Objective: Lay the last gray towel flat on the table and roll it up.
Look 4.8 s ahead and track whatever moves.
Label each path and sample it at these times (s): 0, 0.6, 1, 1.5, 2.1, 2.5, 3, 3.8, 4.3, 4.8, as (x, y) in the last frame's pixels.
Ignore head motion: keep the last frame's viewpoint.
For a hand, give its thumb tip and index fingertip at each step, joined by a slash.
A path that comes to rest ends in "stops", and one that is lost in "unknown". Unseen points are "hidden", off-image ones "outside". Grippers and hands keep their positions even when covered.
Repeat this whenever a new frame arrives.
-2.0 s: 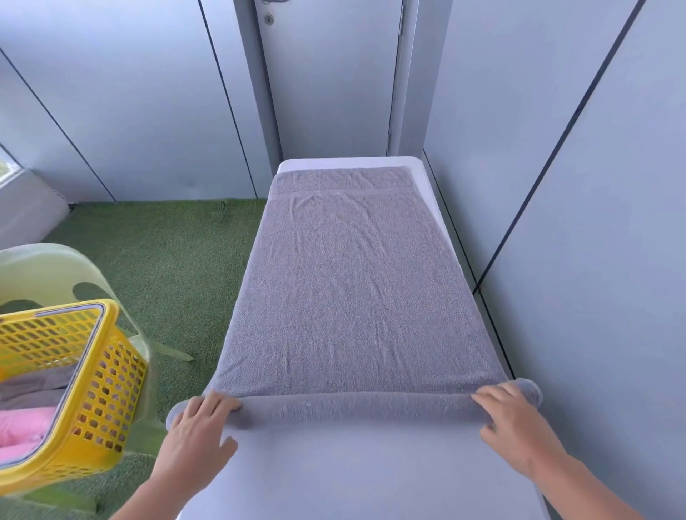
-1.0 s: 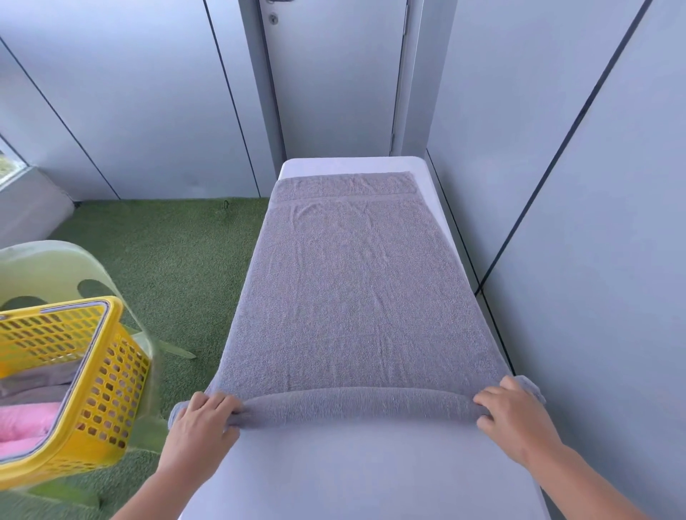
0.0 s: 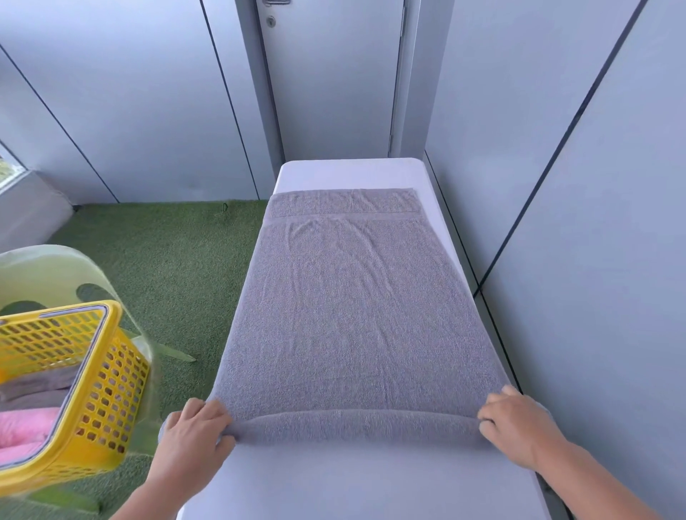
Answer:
gray towel: (352, 325) (352, 319) (350, 331) (350, 332) (351, 329) (350, 334) (349, 335) (347, 344) stops
left hand: (226, 439)/(221, 446) (228, 442)/(235, 426) (225, 428)/(222, 442) (230, 444)/(221, 449) (231, 446)/(241, 425) (229, 432)/(232, 430) (232, 449)/(233, 438) (231, 442)/(233, 438) (238, 443)/(242, 417) (230, 414)/(237, 407)
right hand: (486, 416)/(495, 432) (489, 418)/(484, 421) (489, 416)/(491, 425) (489, 429)/(500, 435) (493, 434)/(484, 428) (487, 408)/(485, 417) (483, 417)/(496, 425) (481, 419)/(487, 419) (484, 430)/(473, 418) (483, 402)/(472, 401)

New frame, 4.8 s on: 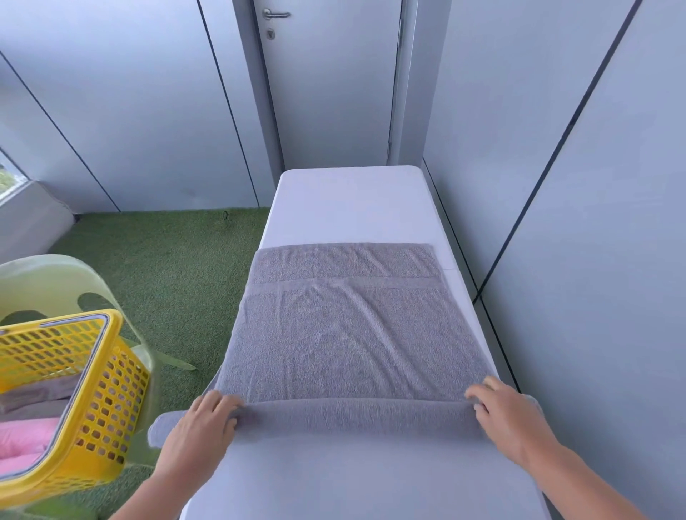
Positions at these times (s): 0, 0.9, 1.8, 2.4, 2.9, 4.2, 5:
gray towel: (347, 350) (348, 357) (346, 357) (345, 364) (345, 371) stops
left hand: (230, 423)/(237, 416) (238, 438)/(244, 422) (244, 453)/(247, 424) (231, 427)/(238, 419) (236, 449)/(227, 448) (244, 453)/(248, 418) (247, 446)/(251, 416)
right hand: (483, 408)/(472, 408) (480, 416)/(469, 411) (485, 451)/(466, 418) (483, 418)/(469, 403) (473, 422)/(482, 431) (473, 429)/(459, 410) (467, 408)/(449, 386)

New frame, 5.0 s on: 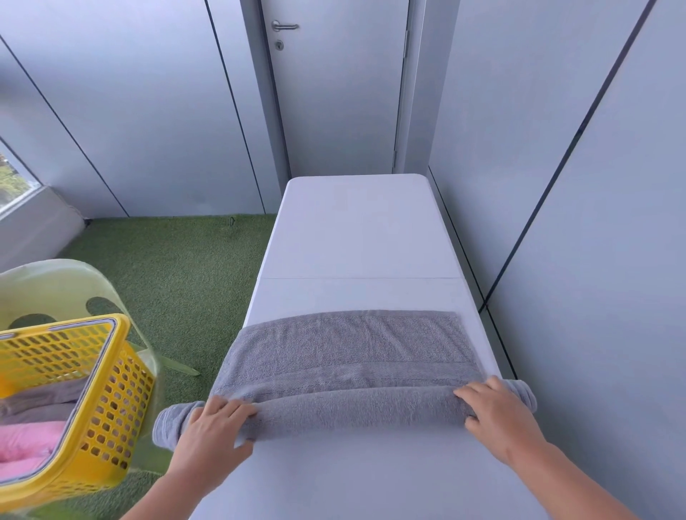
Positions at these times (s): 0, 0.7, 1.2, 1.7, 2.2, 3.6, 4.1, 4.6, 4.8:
gray towel: (348, 382) (348, 394) (349, 411) (348, 404) (350, 410) (359, 411) (372, 405) (356, 398) (358, 398)
left hand: (251, 454)/(255, 424) (248, 446)/(251, 423) (242, 440)/(247, 434) (246, 464)/(253, 425) (243, 434)/(252, 414) (260, 412)/(265, 399) (368, 419)/(371, 381) (256, 422)/(259, 389) (245, 425)/(244, 389)
right hand: (472, 420)/(455, 397) (469, 430)/(462, 415) (468, 418)/(479, 425) (466, 437)/(454, 416) (470, 414)/(462, 411) (472, 407)/(463, 405) (378, 428)/(379, 391) (427, 415)/(422, 384) (453, 413)/(447, 386)

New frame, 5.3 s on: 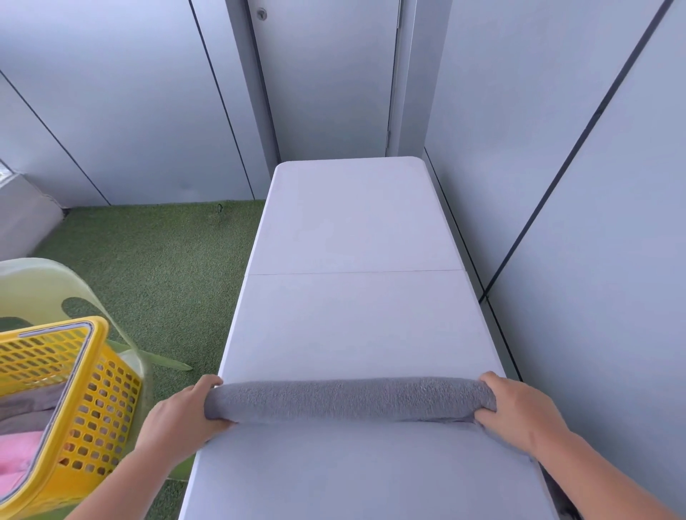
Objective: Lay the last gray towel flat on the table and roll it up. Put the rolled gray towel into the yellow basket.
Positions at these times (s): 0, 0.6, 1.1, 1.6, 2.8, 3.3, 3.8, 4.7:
gray towel: (354, 400) (371, 370) (383, 414) (379, 421) (301, 381) outside outside outside
left hand: (232, 420)/(221, 383) (385, 452)/(345, 400) (395, 452)/(398, 398) (325, 454)/(354, 368) (258, 443)/(248, 353) outside outside outside
right hand: (478, 411)/(482, 392) (363, 408)/(400, 385) (392, 459)/(384, 385) (426, 467)/(414, 380) (373, 389)/(333, 318) outside outside outside

